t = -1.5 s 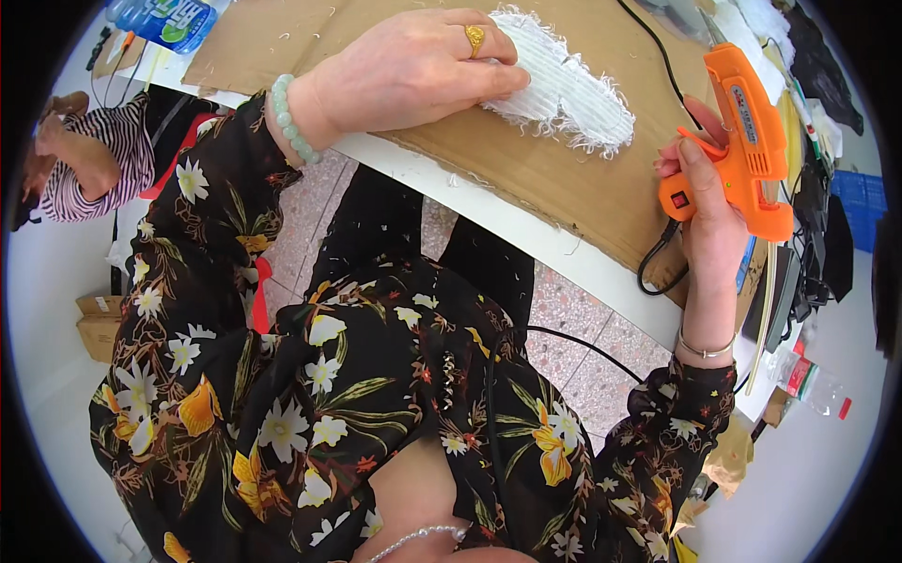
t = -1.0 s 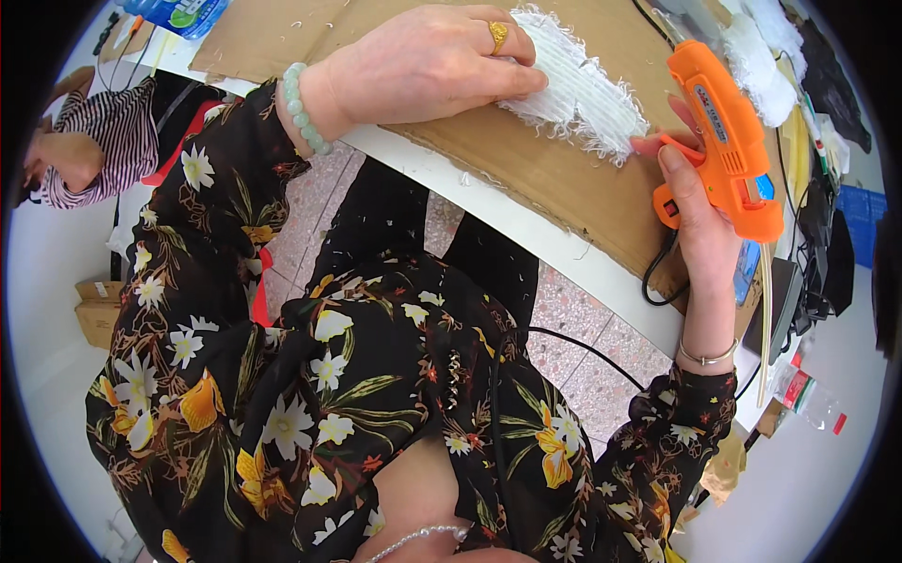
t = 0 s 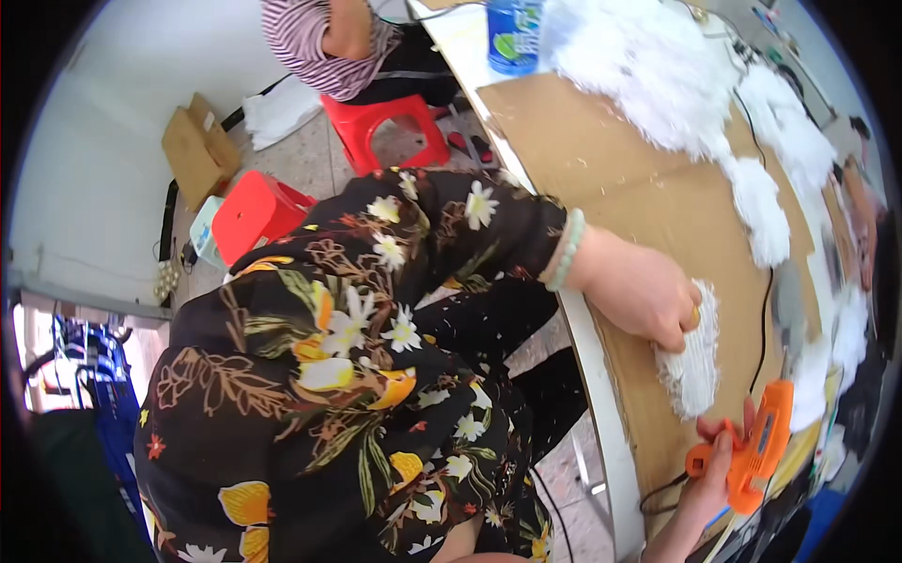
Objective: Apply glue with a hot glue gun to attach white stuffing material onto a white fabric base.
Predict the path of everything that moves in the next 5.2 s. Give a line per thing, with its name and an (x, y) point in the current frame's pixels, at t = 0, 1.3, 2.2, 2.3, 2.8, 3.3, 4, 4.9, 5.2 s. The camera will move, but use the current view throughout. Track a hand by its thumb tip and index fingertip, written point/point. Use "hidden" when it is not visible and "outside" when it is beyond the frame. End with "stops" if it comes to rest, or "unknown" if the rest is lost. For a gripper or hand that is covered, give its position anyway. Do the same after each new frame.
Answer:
orange hot glue gun: (755, 450) (773, 414) (772, 415) (772, 413) (769, 409) (769, 410) (753, 401) (745, 366) (745, 363)
left hand: (661, 343)/(662, 338) (686, 326)/(697, 322) (712, 279)/(718, 269) (705, 281)/(712, 271) (622, 413)/(673, 403) (619, 414)/(674, 393) (657, 351)/(669, 334) (645, 390)/(664, 365) (637, 392)/(668, 369)
right hand: (727, 434)/(753, 406) (751, 399)/(759, 375) (740, 409)/(757, 384) (741, 407)/(757, 382) (743, 400)/(755, 375) (743, 402)/(752, 375) (726, 408)/(728, 397) (730, 376)/(730, 373) (728, 374)/(733, 363)

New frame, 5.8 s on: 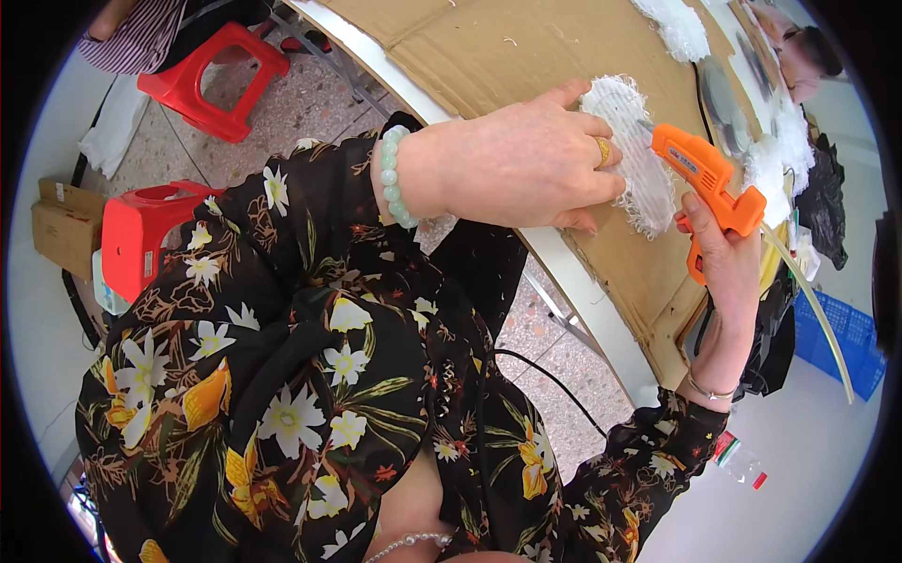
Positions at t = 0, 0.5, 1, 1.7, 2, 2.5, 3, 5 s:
orange hot glue gun: (708, 179) (707, 164) (710, 167) (713, 166) (716, 177) (714, 179) (720, 197) (724, 227)
left hand: (576, 224)/(608, 185) (576, 219)/(605, 184) (578, 219)/(609, 185) (580, 220)/(607, 187) (579, 217)/(606, 184) (578, 216)/(606, 185) (577, 214)/(606, 183) (580, 206)/(613, 173)
right hand: (689, 195)/(692, 190) (690, 182)/(693, 176) (694, 183)/(698, 191) (696, 181)/(703, 188) (700, 194)/(705, 199) (697, 194)/(703, 200) (703, 213)/(710, 216) (708, 247)/(714, 245)

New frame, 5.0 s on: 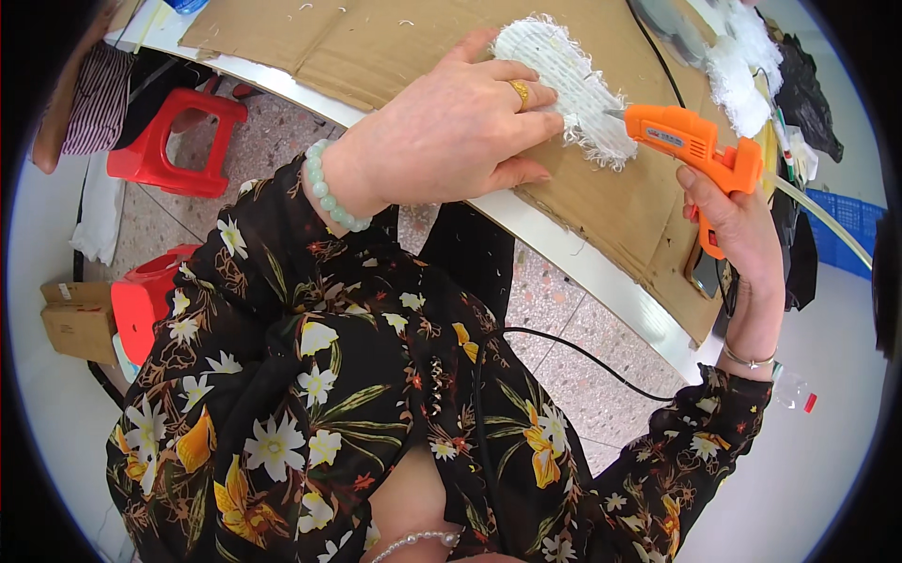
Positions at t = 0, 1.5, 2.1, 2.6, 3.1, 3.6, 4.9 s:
orange hot glue gun: (695, 146) (678, 128) (650, 80) (643, 70) (635, 69) (660, 83) (669, 129)
white frayed fabric base: (569, 89) (569, 89) (569, 89) (569, 89) (569, 89) (569, 89) (547, 96)
left hand: (531, 167)/(554, 123) (529, 174)/(554, 132) (534, 176)/(545, 136) (534, 180)/(547, 138) (539, 175)/(540, 142) (542, 177)/(546, 141) (562, 33)/(551, 24)
right hand: (682, 172)/(691, 168) (660, 149)/(669, 146) (632, 100)/(641, 103) (628, 92)/(635, 92) (617, 92)/(625, 92) (629, 95)/(636, 99) (674, 124)/(636, 116)

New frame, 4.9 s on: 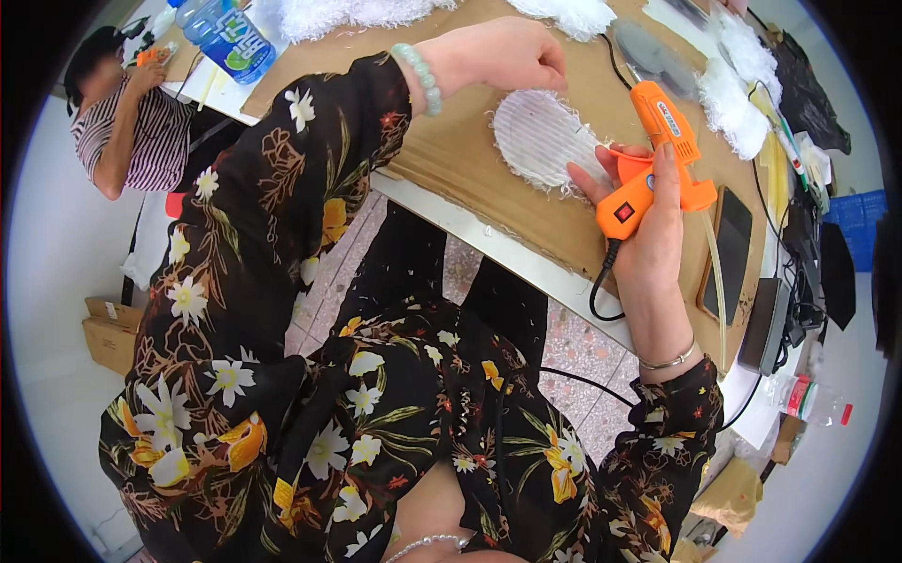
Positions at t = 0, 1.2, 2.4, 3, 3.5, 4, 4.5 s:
orange hot glue gun: (665, 155) (679, 166) (689, 182) (697, 194) (684, 175) (688, 185) (685, 183)
white frayed fabric base: (552, 145) (561, 175) (549, 179) (568, 189) (551, 183) (544, 181) (555, 176)
left hand: (559, 83)/(551, 76) (561, 125)/(555, 116) (573, 139)/(569, 134) (549, 201)/(567, 164) (576, 198)/(599, 154) (608, 148)/(621, 138) (553, 148)/(568, 127)
right hand: (669, 148)/(634, 149) (679, 162)/(639, 167) (694, 179)/(662, 173) (701, 187)/(668, 182) (690, 177)/(663, 167) (684, 179)/(658, 169) (686, 182)/(658, 178)

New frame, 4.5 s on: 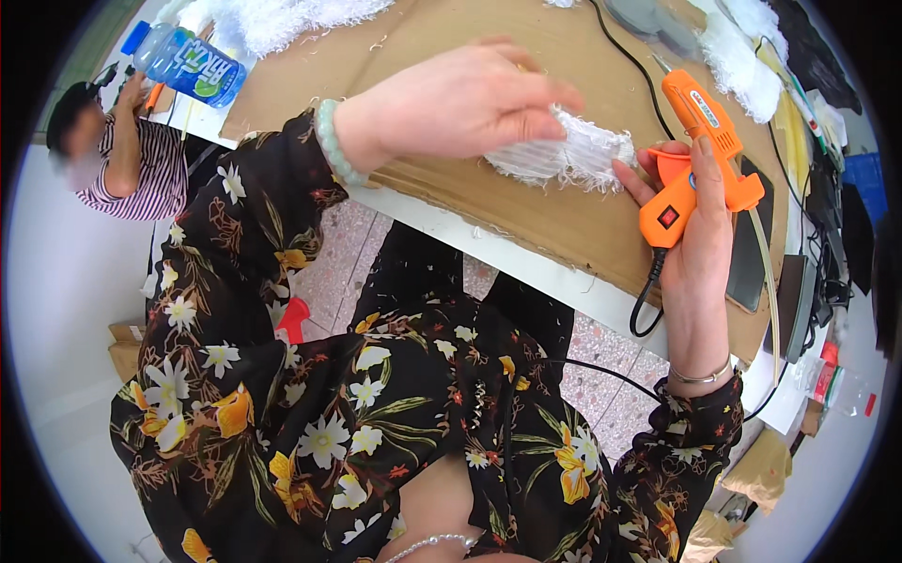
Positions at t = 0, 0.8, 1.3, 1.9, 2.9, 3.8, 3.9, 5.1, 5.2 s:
orange hot glue gun: (703, 146) (739, 149) (712, 208) (706, 203) (703, 205) (703, 217) (703, 217) (674, 207) (671, 206)
white frayed fabric base: (558, 149) (566, 155) (552, 158) (563, 159) (591, 154) (587, 160) (587, 160) (553, 131) (556, 130)
left hand: (552, 119)/(567, 94) (553, 141)/(572, 116) (594, 125)/(577, 114) (608, 114)/(593, 114) (562, 208)/(547, 178) (559, 191)/(548, 170) (558, 190)/(546, 170) (529, 207)/(540, 179) (514, 211)/(544, 178)
right hand: (704, 145)/(674, 143) (747, 158)/(711, 137) (702, 230)/(683, 226) (689, 219)/(681, 223) (680, 225)/(687, 226) (680, 239)/(690, 238) (680, 241)/(689, 237) (649, 241)/(661, 237) (646, 239)/(657, 235)

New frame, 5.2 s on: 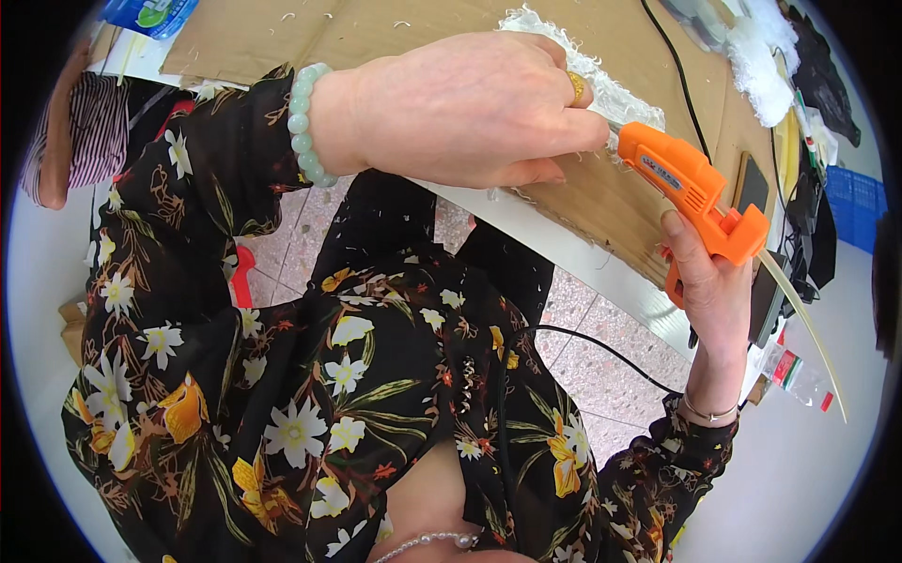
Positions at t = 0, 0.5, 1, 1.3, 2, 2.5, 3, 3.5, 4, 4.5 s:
orange hot glue gun: (693, 190) (690, 186) (685, 189) (745, 189) (729, 95) (729, 85) (730, 79) (744, 82) (703, 68) (710, 73)
white frayed fabric base: (596, 84) (586, 87) (595, 86) (587, 94) (592, 93) (597, 70) (553, 37) (561, 45) (559, 45) (569, 42)
left hand: (528, 162)/(573, 132) (518, 161)/(558, 130) (544, 124)/(559, 105) (544, 93)/(555, 82) (599, 53)/(623, 61) (615, 86)/(635, 76) (573, 207)/(635, 154) (552, 227)/(610, 175) (537, 221)/(602, 160) (548, 189)/(616, 134)
right hand: (665, 218)/(669, 213) (663, 216)/(665, 212) (658, 225)/(663, 216) (736, 217)/(712, 225) (737, 90)/(705, 72) (733, 77)/(698, 63) (730, 69)/(699, 54) (741, 79)/(710, 62) (697, 66)/(662, 57) (711, 73)/(671, 62)

